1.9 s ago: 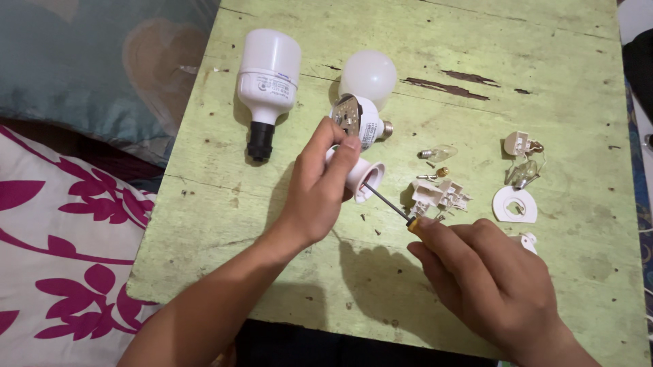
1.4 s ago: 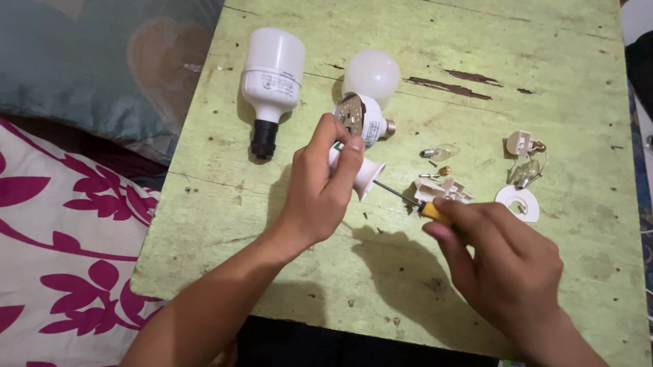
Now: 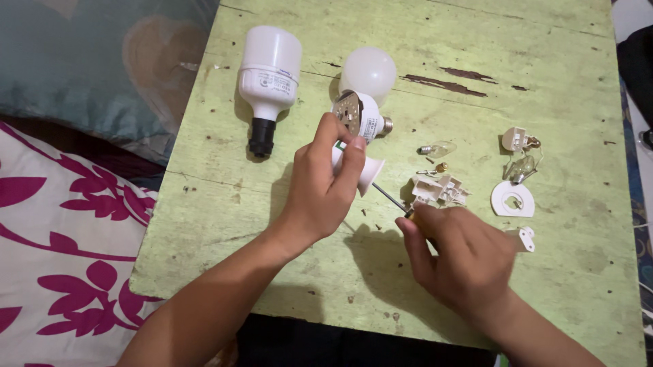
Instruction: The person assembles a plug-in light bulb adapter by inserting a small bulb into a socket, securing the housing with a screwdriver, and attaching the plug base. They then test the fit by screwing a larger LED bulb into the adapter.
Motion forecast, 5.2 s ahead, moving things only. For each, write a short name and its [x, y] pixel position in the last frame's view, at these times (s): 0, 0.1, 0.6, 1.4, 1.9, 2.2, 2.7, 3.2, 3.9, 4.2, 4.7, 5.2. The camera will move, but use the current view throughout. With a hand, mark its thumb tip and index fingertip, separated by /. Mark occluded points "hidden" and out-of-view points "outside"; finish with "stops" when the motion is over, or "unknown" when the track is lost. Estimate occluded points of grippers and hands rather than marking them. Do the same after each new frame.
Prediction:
white plug-in bulb socket adapter: [357, 168] [358, 169] [359, 173] [361, 190] [365, 189] [363, 187] [359, 175] [354, 170] [351, 171] stops
yellow-handled screwdriver: [411, 214] [407, 212] [407, 212] [417, 230] [408, 224] [410, 222] [405, 209] [404, 204] [400, 209] [400, 213] [398, 209] [404, 227]
left hand: [359, 141]/[350, 148] [360, 142]/[351, 148] [362, 147]/[351, 151] [365, 154]/[366, 165] [368, 154]/[371, 167] [366, 155]/[362, 171] [360, 148]/[354, 156] [355, 145]/[347, 150] [352, 141]/[343, 152] [352, 144]/[345, 155] [354, 149]/[348, 156] [354, 150]/[346, 156]
right hand: [405, 220]/[421, 214] [410, 215]/[415, 211] [411, 214]/[420, 210] [416, 228]/[429, 222] [410, 233]/[417, 222] [401, 229]/[415, 221] [404, 207]/[398, 216] [411, 191]/[402, 212] [405, 203]/[395, 213] [395, 222]/[405, 210] [398, 220]/[406, 210] [388, 226]/[401, 215]

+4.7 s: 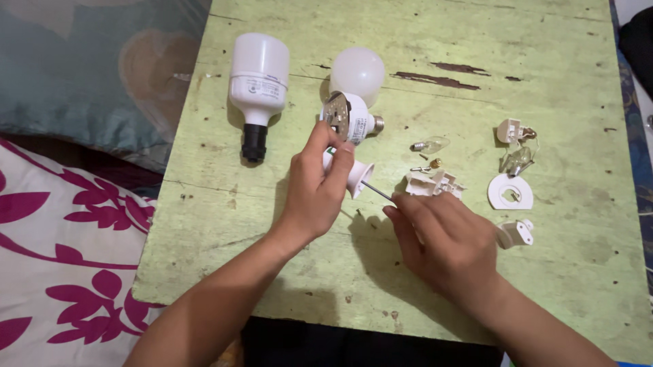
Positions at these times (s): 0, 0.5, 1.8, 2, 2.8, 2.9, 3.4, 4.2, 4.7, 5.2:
white plug-in bulb socket adapter: [349, 172] [348, 172] [351, 175] [349, 176] [349, 184] [352, 186] [358, 189] [354, 177] stops
yellow-handled screwdriver: [395, 203] [403, 221] [387, 203] [388, 206] [417, 216] [415, 217] [405, 221] [418, 227] [405, 215] [398, 213]
left hand: [348, 146]/[343, 153] [349, 146]/[342, 153] [354, 150]/[346, 155] [356, 154]/[348, 158] [349, 148]/[356, 159] [351, 150]/[358, 160] [357, 154]/[362, 169] [351, 148]/[349, 156] stops
right hand: [395, 214]/[403, 204] [387, 220]/[399, 209] [393, 214]/[399, 209] [395, 213]/[398, 211] [412, 223]/[427, 213] [411, 221]/[423, 211] [402, 225]/[412, 219] [403, 220]/[410, 210] [405, 223]/[414, 215] [399, 223]/[408, 217]

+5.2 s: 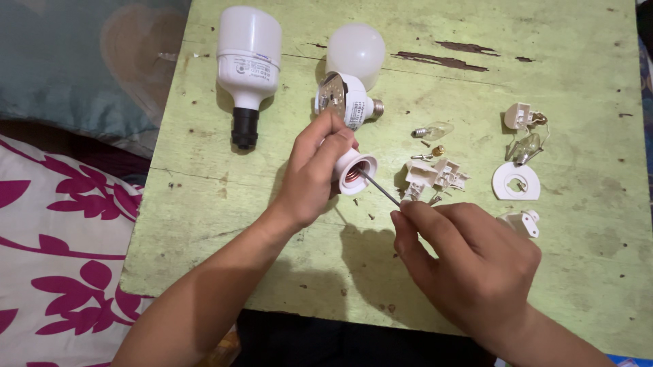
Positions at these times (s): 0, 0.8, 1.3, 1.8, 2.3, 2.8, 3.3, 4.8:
white plug-in bulb socket adapter: [351, 169] [351, 165] [323, 155] [358, 117] [393, 156] [413, 175] [353, 112] [404, 174]
yellow-handled screwdriver: [401, 207] [417, 203] [470, 218] [486, 160] [464, 211] [491, 200] [391, 218] [453, 201]
left hand: [347, 134]/[349, 146] [351, 138]/[345, 143] [317, 113]/[332, 128] [340, 114]/[347, 97] [391, 184]/[377, 111] [407, 204]/[415, 151] [369, 138]/[336, 98] [377, 191]/[400, 160]
right hand: [402, 217]/[411, 211] [408, 200]/[413, 192] [456, 204]/[477, 191] [477, 175]/[488, 145] [408, 196]/[425, 164] [441, 193]/[438, 173] [386, 228]/[382, 210] [419, 191]/[427, 178]

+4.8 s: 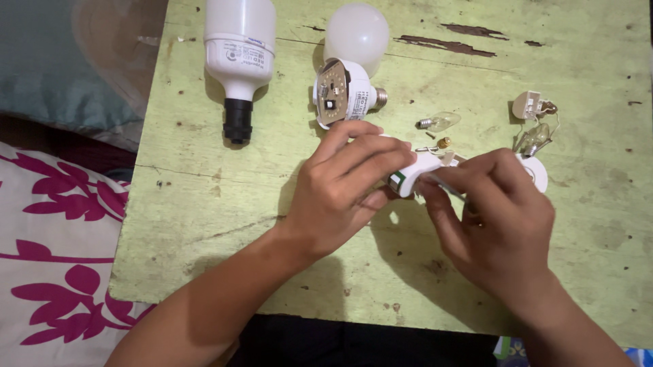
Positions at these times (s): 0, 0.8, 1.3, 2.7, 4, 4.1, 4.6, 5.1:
white plug-in bulb socket adapter: [410, 170] [385, 141] [380, 194] [378, 210] [372, 207] [373, 207] [370, 206] [365, 200]
yellow-handled screwdriver: [463, 199] [529, 129] [538, 241] [497, 216] [482, 222] [473, 230] [472, 241] [462, 231]
left hand: [380, 187]/[408, 156] [380, 158]/[389, 114] [403, 217]/[395, 192] [406, 186]/[397, 188] [372, 143]/[381, 191] [373, 146]/[382, 193] [367, 142]/[379, 190] [362, 136]/[374, 184]
right hand: [426, 188]/[436, 175] [529, 149]/[547, 132] [597, 270]/[598, 215] [586, 252]/[621, 196] [567, 255]/[643, 222] [559, 260]/[633, 229] [552, 268]/[606, 235] [553, 263]/[588, 228]

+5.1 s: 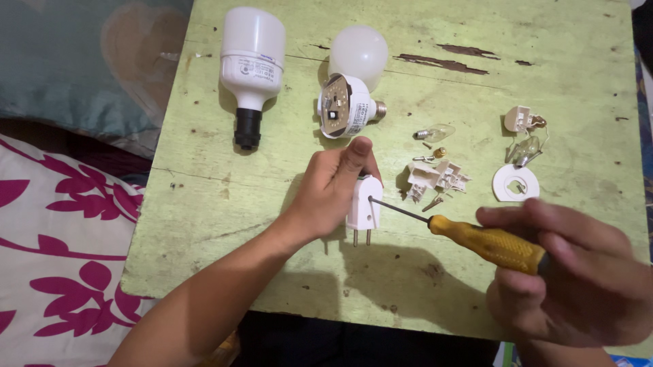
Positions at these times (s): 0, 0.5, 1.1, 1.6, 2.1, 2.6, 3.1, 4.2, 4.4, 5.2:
white plug-in bulb socket adapter: [364, 204] [362, 206] [361, 206] [345, 183] [348, 191] [355, 219] [365, 213] [364, 201] stops
yellow-handled screwdriver: [449, 228] [449, 232] [439, 254] [522, 218] [470, 257] [445, 262] [413, 254] [487, 236] [476, 234] [445, 246]
left hand: [361, 144]/[372, 190] [358, 148]/[372, 189] [356, 152]/[372, 190] [317, 125]/[350, 162] [324, 122]/[360, 168] [342, 148]/[376, 203] [357, 148]/[383, 201] [357, 138]/[377, 186] [358, 134]/[377, 185] [358, 134]/[371, 186]
right hand: [530, 256]/[557, 223] [497, 262]/[535, 235] [480, 313]/[483, 277] [573, 191]/[562, 160] [369, 219]/[370, 205] [401, 233]/[409, 224] [376, 236]/[377, 222] [562, 249]/[576, 234] [541, 242]/[586, 238] [550, 278]/[495, 218]

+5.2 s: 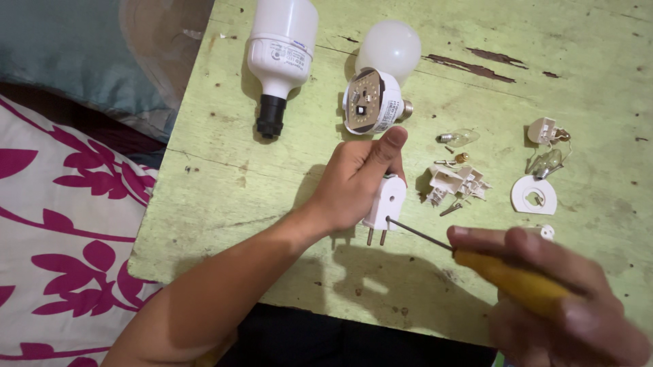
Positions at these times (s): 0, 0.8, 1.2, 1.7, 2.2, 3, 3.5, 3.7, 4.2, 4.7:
white plug-in bulb socket adapter: [386, 204] [386, 204] [383, 194] [382, 197] [380, 195] [360, 173] [358, 173] [362, 173] [354, 170] [345, 166]
yellow-handled screwdriver: [471, 259] [473, 255] [468, 248] [469, 256] [467, 253] [441, 233] [440, 234] [441, 226] [436, 237] [411, 242]
left hand: [394, 137]/[395, 191] [394, 139]/[391, 191] [386, 128]/[389, 181] [387, 134]/[390, 182] [382, 132]/[390, 180] [355, 110]/[365, 153] [359, 117]/[371, 115] [370, 119]/[377, 117] [413, 161]/[384, 167] [310, 91]/[351, 137]
right hand: [583, 303]/[527, 236] [580, 269]/[541, 235] [543, 281]/[544, 234] [541, 288]/[557, 231] [497, 312]/[537, 254] [451, 253]/[502, 238] [435, 247]/[450, 229] [435, 243]/[446, 222] [449, 234]/[436, 259] [416, 256]/[423, 241]

